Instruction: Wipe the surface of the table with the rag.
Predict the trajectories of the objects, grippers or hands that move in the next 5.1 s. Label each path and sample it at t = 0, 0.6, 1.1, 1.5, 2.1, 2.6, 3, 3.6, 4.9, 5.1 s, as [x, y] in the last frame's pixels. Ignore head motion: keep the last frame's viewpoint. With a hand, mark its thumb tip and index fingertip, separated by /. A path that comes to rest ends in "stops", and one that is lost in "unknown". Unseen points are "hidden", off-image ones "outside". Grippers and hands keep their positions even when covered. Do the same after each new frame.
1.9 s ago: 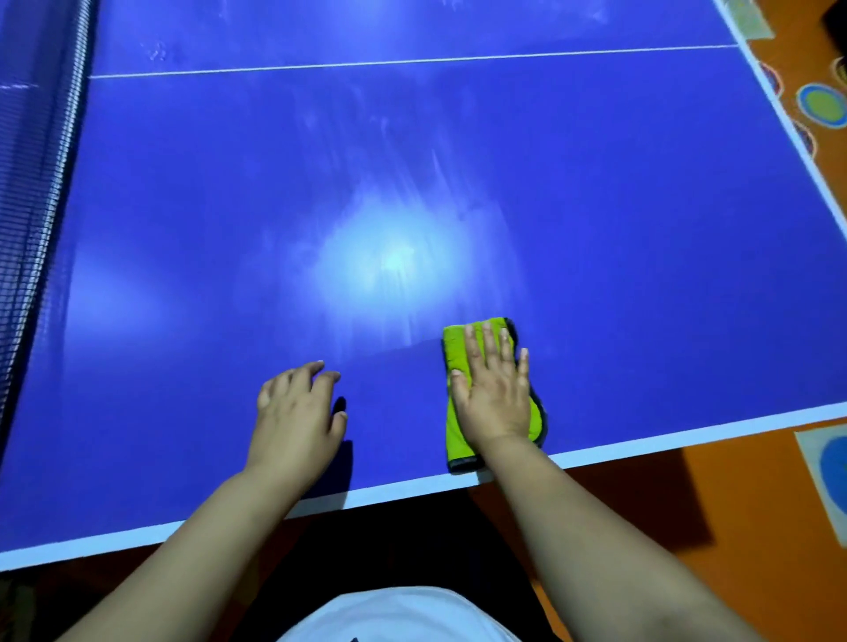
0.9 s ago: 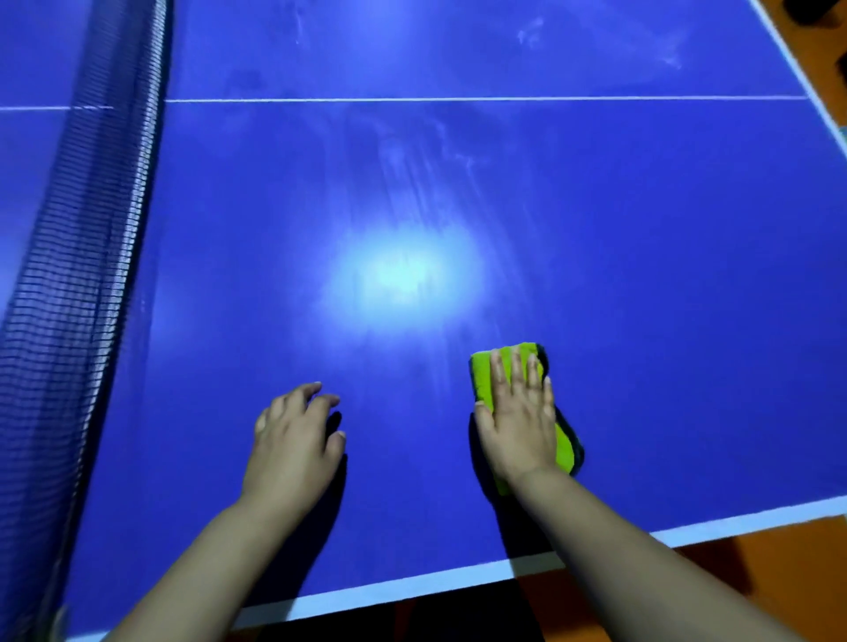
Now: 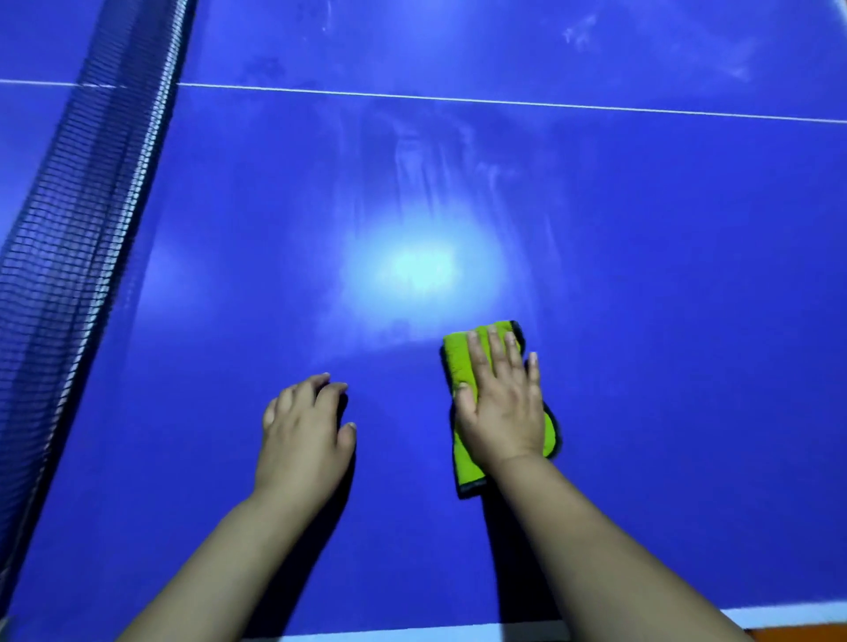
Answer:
green rag with black trim: [495, 405] [657, 372] [443, 334] [332, 333] [641, 288] [525, 246] [404, 216] [581, 207] [441, 175] [539, 166]
left hand: [341, 422]/[334, 384] [453, 367]/[442, 332] [314, 386]/[297, 350] [280, 393]/[257, 354] [387, 249]/[355, 225] [361, 235]/[337, 214] [351, 233]/[333, 210] [351, 229]/[331, 210] [347, 237]/[329, 218] [398, 206]/[368, 179]
right hand: [464, 387]/[474, 333] [635, 341]/[660, 307] [397, 314]/[416, 264] [307, 323]/[286, 272] [632, 265]/[659, 230] [496, 216]/[526, 185] [371, 196]/[372, 156] [570, 181]/[583, 150] [426, 150]/[429, 112] [519, 144]/[531, 109]

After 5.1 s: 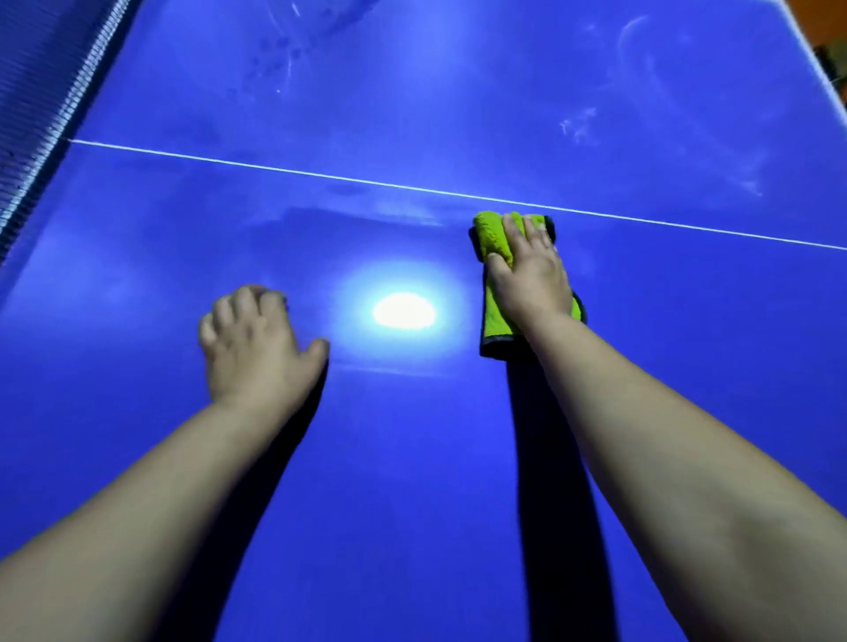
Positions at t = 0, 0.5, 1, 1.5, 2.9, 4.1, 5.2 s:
green rag with black trim: [523, 285] [612, 264] [425, 222] [658, 258] [162, 165] [333, 262] outside
black table tennis net: [33, 119] [33, 119] [33, 119] [33, 119] outside outside outside
left hand: [333, 336]/[296, 295] [443, 328]/[397, 240] [422, 352]/[391, 239] [429, 356]/[397, 239] outside outside outside
right hand: [500, 257]/[517, 217] [585, 234]/[612, 202] [402, 208]/[389, 162] [643, 234]/[662, 202] [101, 134]/[127, 95] [311, 232]/[351, 204] outside

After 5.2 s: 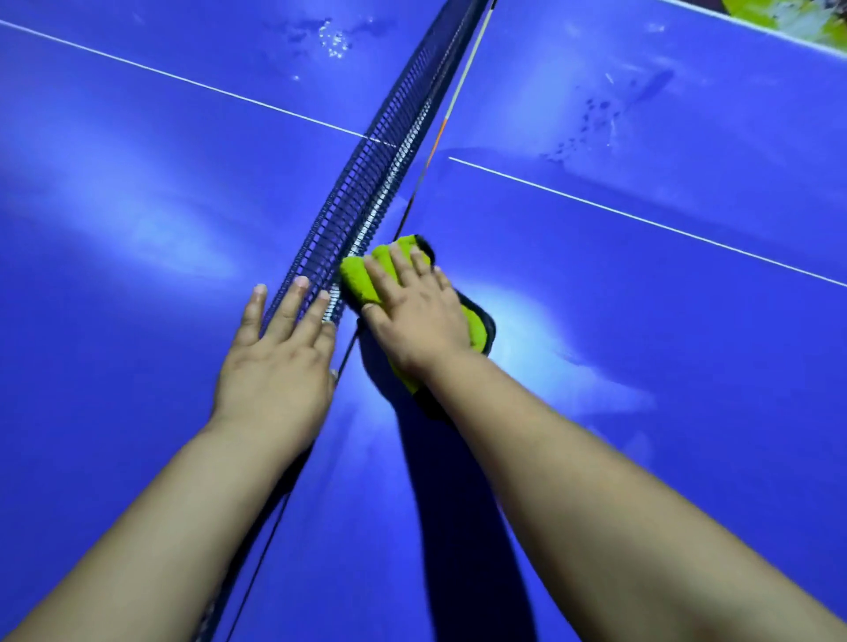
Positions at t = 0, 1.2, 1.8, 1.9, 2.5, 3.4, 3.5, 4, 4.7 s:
green rag with black trim: [413, 314] [677, 538] [421, 384] [391, 412] [347, 603] [649, 596] [619, 633] outside outside
black table tennis net: [386, 152] [414, 207] [343, 213] [336, 213] [361, 227] [376, 243] [358, 245] [312, 312] [339, 333]
left hand: [346, 354]/[346, 296] outside/[281, 563] outside/[218, 550] outside/[233, 525] outside outside outside outside outside
right hand: [369, 307]/[370, 255] [624, 489]/[662, 442] [360, 367]/[377, 314] [331, 404]/[341, 346] [276, 625]/[277, 525] [600, 564]/[638, 505] [577, 590]/[624, 537] outside/[231, 607] outside

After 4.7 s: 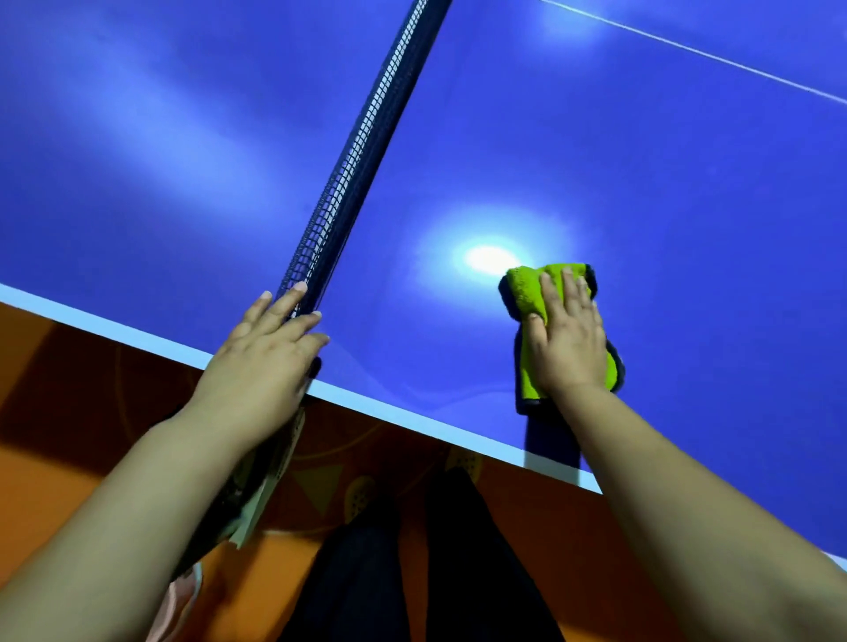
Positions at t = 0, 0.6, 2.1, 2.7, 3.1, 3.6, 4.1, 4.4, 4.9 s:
green rag with black trim: [560, 338] [458, 371] [829, 523] [817, 518] [568, 414] [654, 303] [720, 175] [808, 206] [757, 331]
black table tennis net: [390, 93] [347, 111] [376, 32] stops
left hand: [297, 377]/[313, 344] [249, 419]/[271, 374] [722, 481]/[728, 460] [625, 462]/[615, 449] [499, 394]/[513, 382] [588, 330]/[603, 290] [659, 263]/[665, 227] [677, 264]/[682, 229] [636, 365]/[643, 324]
right hand: [533, 316]/[546, 277] [425, 346]/[467, 309] [829, 508]/[828, 457] [773, 480]/[818, 457] [538, 419]/[534, 370] [625, 299]/[618, 255] [708, 164]/[704, 129] [790, 189]/[798, 156] [718, 327]/[722, 282]

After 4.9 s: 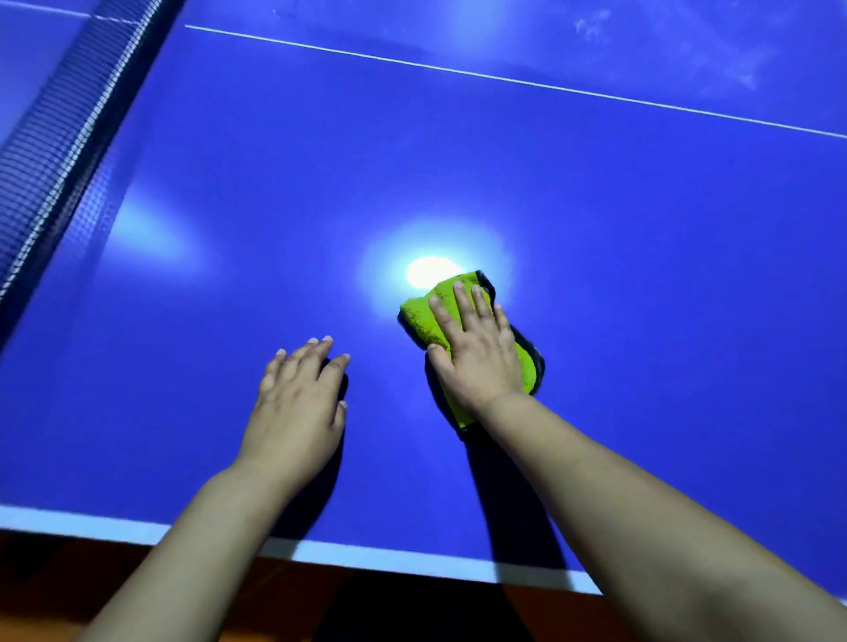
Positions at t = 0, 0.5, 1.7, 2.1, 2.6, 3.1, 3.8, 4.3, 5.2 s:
green rag with black trim: [471, 347] [456, 535] [810, 300] [794, 426] [700, 550] [823, 576] outside outside outside
left hand: [330, 414]/[334, 367] [358, 544]/[369, 485] [665, 372]/[668, 331] [644, 449]/[647, 403] [582, 579]/[592, 524] [692, 565]/[710, 516] outside outside outside
right hand: [430, 350]/[431, 301] [425, 563]/[401, 498] [785, 285]/[800, 247] [758, 407]/[771, 361] [664, 557]/[656, 487] [801, 582]/[773, 511] outside outside outside

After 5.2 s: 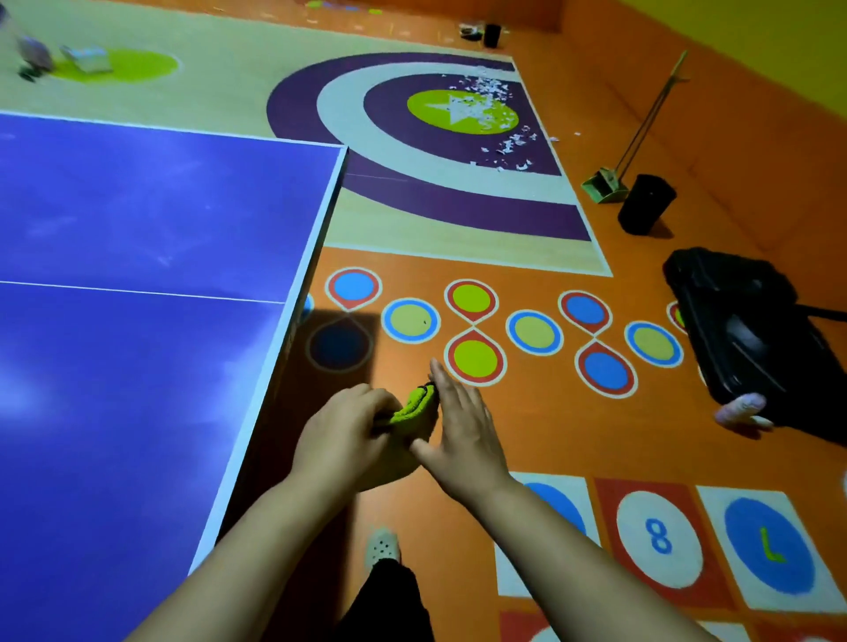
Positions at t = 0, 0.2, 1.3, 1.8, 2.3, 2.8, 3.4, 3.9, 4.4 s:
green rag with black trim: [404, 430] [399, 352] [394, 120] [363, 63] [324, 45] [253, 49] [226, 75] [297, 110] [313, 138]
left hand: [409, 420]/[401, 403] [397, 321]/[400, 310] [371, 111]/[375, 109] [342, 61]/[345, 60] [319, 44]/[315, 45] [243, 37]/[244, 38] [232, 68]/[232, 75] [312, 105]/[317, 118] [349, 130]/[355, 143]
right hand: [411, 425]/[424, 350] [416, 337]/[411, 311] [409, 122]/[411, 116] [369, 62]/[369, 53] [319, 46]/[322, 42] [259, 58]/[244, 51] [214, 79]/[207, 71] [278, 108]/[273, 114] [325, 130]/[334, 141]

